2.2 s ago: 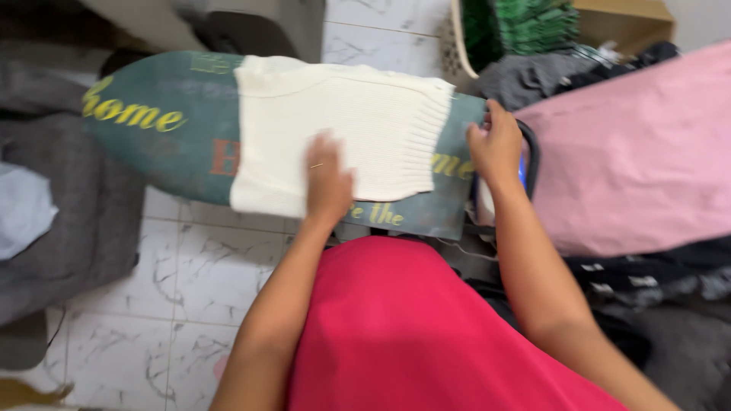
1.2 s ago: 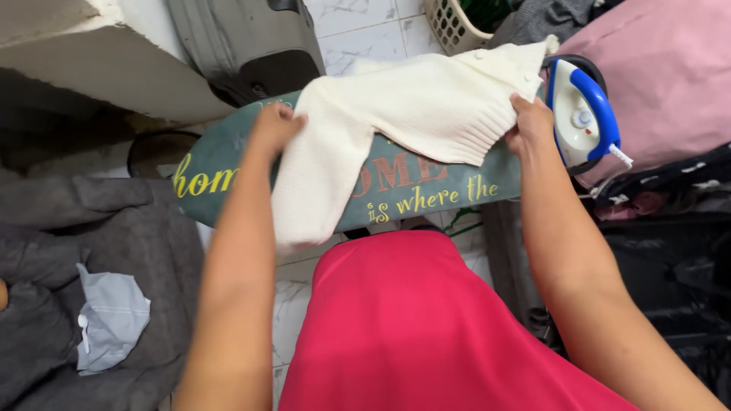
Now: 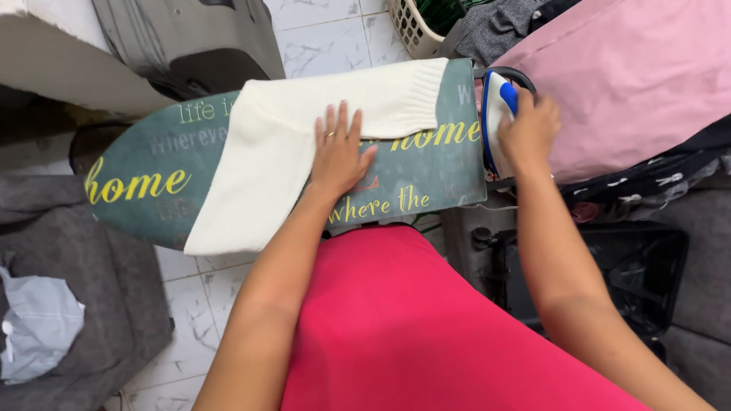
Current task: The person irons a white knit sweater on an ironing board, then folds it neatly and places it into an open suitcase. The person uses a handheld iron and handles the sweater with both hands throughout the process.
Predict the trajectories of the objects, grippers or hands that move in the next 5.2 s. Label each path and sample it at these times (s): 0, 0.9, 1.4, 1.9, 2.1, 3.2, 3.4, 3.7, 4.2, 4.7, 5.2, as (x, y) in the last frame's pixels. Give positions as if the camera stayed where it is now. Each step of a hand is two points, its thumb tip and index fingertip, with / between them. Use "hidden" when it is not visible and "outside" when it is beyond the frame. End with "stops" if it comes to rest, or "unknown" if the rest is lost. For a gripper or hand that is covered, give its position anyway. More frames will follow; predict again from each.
white knit sweater: (308, 120) (256, 171) (257, 177) (262, 189) (259, 146) (276, 148) (276, 148) (276, 148) (280, 135) (260, 142) (259, 145)
blue and white iron: (503, 118) (254, 129) (237, 124) (245, 150) (297, 177) (300, 208) (261, 217) (315, 211) (307, 194) (280, 190) (272, 202)
left hand: (375, 150)/(356, 112) (238, 218)/(231, 235) (237, 221)/(230, 225) (246, 236)/(239, 234) (245, 236)/(241, 233) (249, 260)/(244, 250) (227, 257)/(226, 254) (216, 185)/(213, 169) (245, 121)/(233, 96) (238, 151)/(238, 111) (227, 143)/(234, 115)
right hand: (506, 118)/(518, 92) (243, 133)/(226, 102) (220, 124)/(207, 95) (231, 155)/(214, 129) (279, 178)/(256, 155) (283, 217)/(261, 193) (254, 224)/(230, 200) (311, 222)/(287, 203) (309, 207)/(280, 185) (281, 203)/(253, 181) (270, 217)/(248, 195)

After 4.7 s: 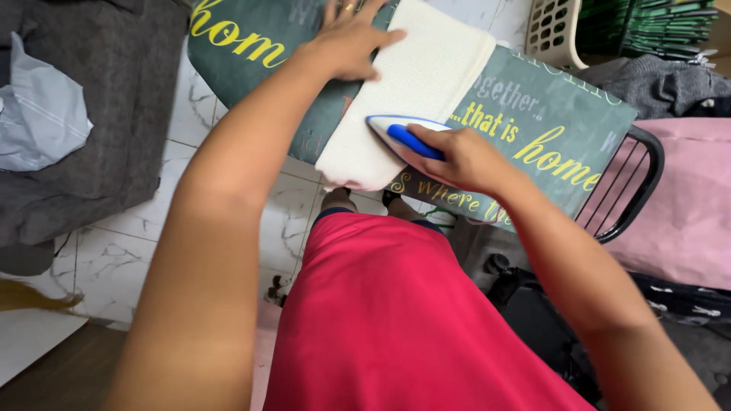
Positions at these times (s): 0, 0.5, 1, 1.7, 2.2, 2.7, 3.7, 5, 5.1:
white knit sweater: (417, 80) (410, 81) (411, 82) (408, 74) (402, 77) (398, 77) (396, 72) (401, 59) (399, 55)
blue and white iron: (413, 143) (391, 150) (373, 158) (361, 133) (345, 140) (346, 157) (337, 147) (379, 130) (351, 124)
left hand: (378, 72)/(406, 30) (371, 56)/(395, 30) (377, 70)/(395, 27) (369, 56)/(395, 39) (367, 81)/(395, 31) (368, 79)/(397, 30) (361, 65)/(393, 31) (347, 161)/(348, 165) (347, 162)/(349, 167)
right hand: (424, 163)/(408, 124) (401, 169)/(386, 132) (372, 175)/(367, 141) (365, 148)/(358, 120) (348, 151)/(334, 119) (346, 171)/(338, 143) (329, 160)/(328, 136) (389, 141)/(365, 105) (358, 134)/(341, 103)

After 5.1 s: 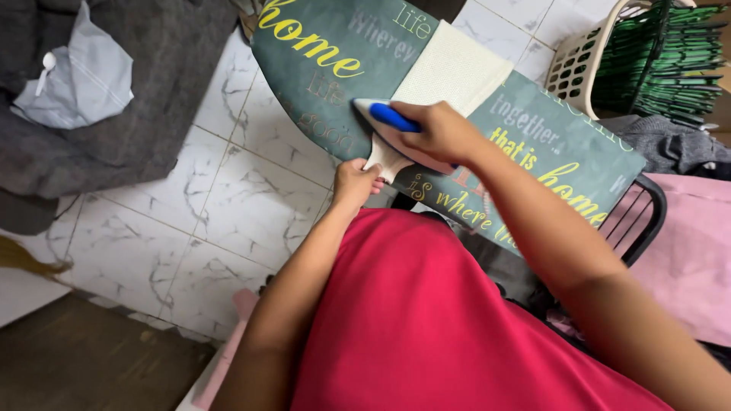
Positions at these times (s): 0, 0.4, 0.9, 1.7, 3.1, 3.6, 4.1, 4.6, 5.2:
white knit sweater: (448, 78) (447, 86) (422, 130) (433, 94) (433, 93) (438, 87) (465, 95) (417, 99) (400, 108)
blue and white iron: (400, 129) (419, 141) (479, 109) (372, 130) (486, 108) (501, 71) (540, 147) (527, 133) (453, 119)
left hand: (381, 167)/(381, 172) (389, 172)/(388, 176) (356, 224)/(364, 202) (360, 191)/(361, 185) (411, 161)/(399, 121) (410, 161)/(398, 121) (461, 66)/(461, 64) (353, 192)/(352, 189) (354, 167)/(345, 175)
right hand: (405, 138)/(393, 109) (423, 152)/(411, 121) (484, 114)/(477, 70) (377, 135)/(367, 104) (483, 108)/(486, 80) (503, 62)/(506, 32) (541, 143)/(552, 117) (524, 136)/(531, 98) (449, 122)/(447, 91)

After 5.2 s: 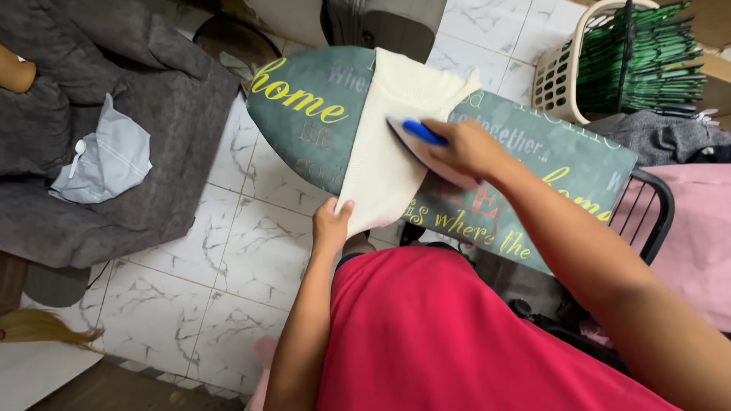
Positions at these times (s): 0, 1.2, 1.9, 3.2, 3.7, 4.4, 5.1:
white knit sweater: (386, 143) (410, 114) (526, 161) (534, 187) (489, 173) (506, 246) outside
blue and white iron: (432, 146) (627, 232) (633, 219) (648, 229) stops
left hand: (351, 202)/(344, 210) (458, 134)/(455, 121) (569, 198)/(576, 190) (507, 156)/(481, 138) (403, 152)/(401, 136) (318, 218)/(335, 225) outside
right hand: (428, 149)/(422, 122) (655, 237)/(679, 220) (667, 226)/(687, 208) (597, 237)/(591, 212) (601, 243)/(599, 230) (700, 402)/(719, 403) outside

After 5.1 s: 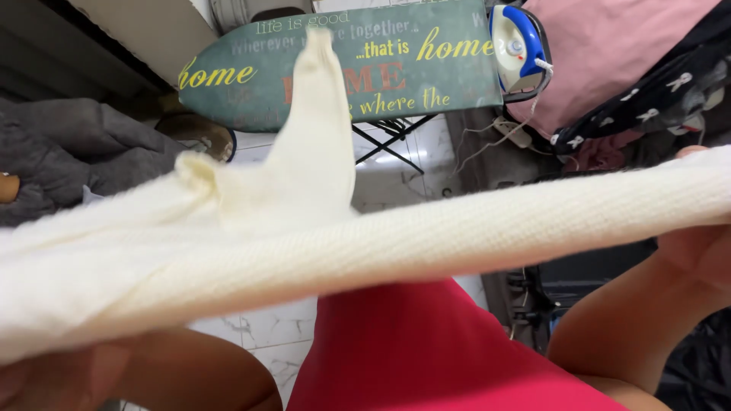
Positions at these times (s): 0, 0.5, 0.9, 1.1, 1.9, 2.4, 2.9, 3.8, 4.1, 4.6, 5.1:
white knit sweater: (343, 245) (381, 184) (344, 79) (330, 45) (346, 58) (366, 53) (364, 50) (359, 56) (359, 47) (362, 55) (360, 53)
left hand: (121, 253)/(16, 190) (134, 232)/(43, 138) (202, 32)/outside outside (257, 41)/(245, 42) (319, 99)/(319, 101) (329, 53)/(316, 58) (303, 32)/(299, 35) (281, 12)/(288, 17) (291, 52)/(287, 52) (323, 26)/(321, 14)
right hand: (693, 186)/(708, 182) (682, 152)/(700, 131) (526, 5)/outside outside (422, 29)/(422, 36) (443, 33)/(444, 37) (416, 12)/(426, 6) (409, 7)/(405, 12) outside outside (362, 19)/(357, 29)

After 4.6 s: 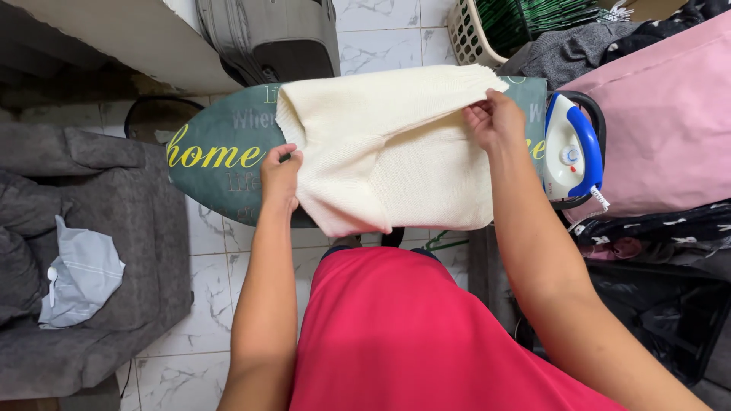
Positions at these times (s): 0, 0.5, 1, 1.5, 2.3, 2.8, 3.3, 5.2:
left hand: (301, 153)/(296, 146) (345, 125)/(343, 105) (350, 152)/(348, 139) (360, 168)/(356, 142) (330, 177)/(347, 150) (327, 163)/(329, 138) (327, 174)/(327, 146) (383, 145)/(388, 138)
right hand: (490, 90)/(481, 95) (397, 132)/(388, 137) (407, 154)/(405, 159) (387, 218)/(380, 221) (430, 114)/(422, 110) (273, 168)/(289, 134) (388, 61)/(380, 57) unknown

